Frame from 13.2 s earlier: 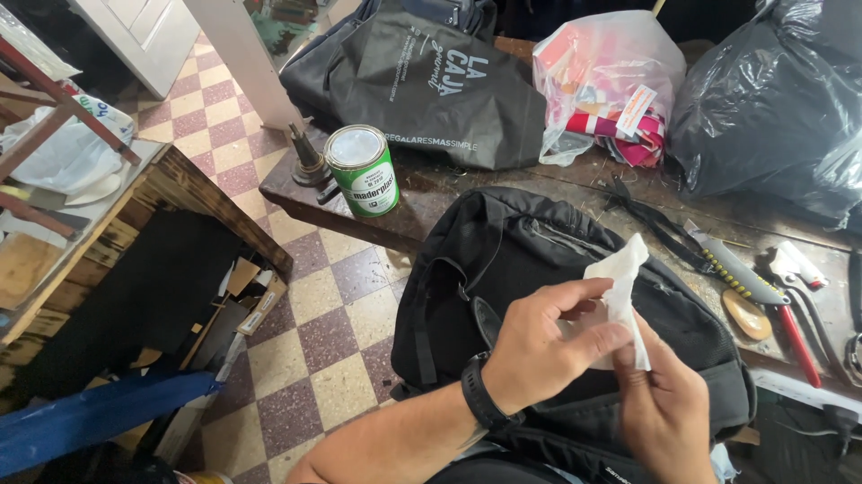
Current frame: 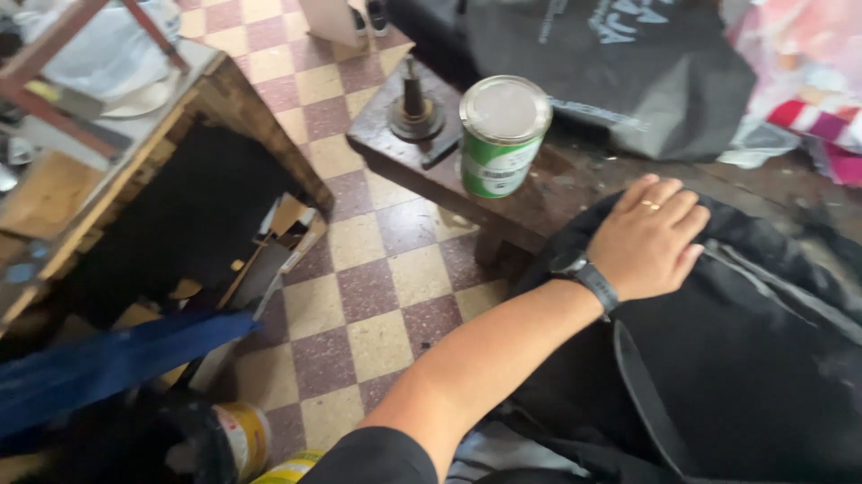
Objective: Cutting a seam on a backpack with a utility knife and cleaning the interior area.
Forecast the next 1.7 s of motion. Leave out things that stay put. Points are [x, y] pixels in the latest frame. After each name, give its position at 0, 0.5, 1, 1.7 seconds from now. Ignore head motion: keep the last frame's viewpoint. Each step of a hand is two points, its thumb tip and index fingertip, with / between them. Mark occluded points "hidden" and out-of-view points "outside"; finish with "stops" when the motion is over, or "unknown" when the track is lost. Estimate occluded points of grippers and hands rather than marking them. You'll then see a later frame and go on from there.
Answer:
black backpack: [721, 356] [735, 380] [709, 397] [743, 408]
left hand: [698, 250]/[699, 221] [693, 246]/[704, 209] [712, 274]/[737, 245] [800, 334]/[823, 318]

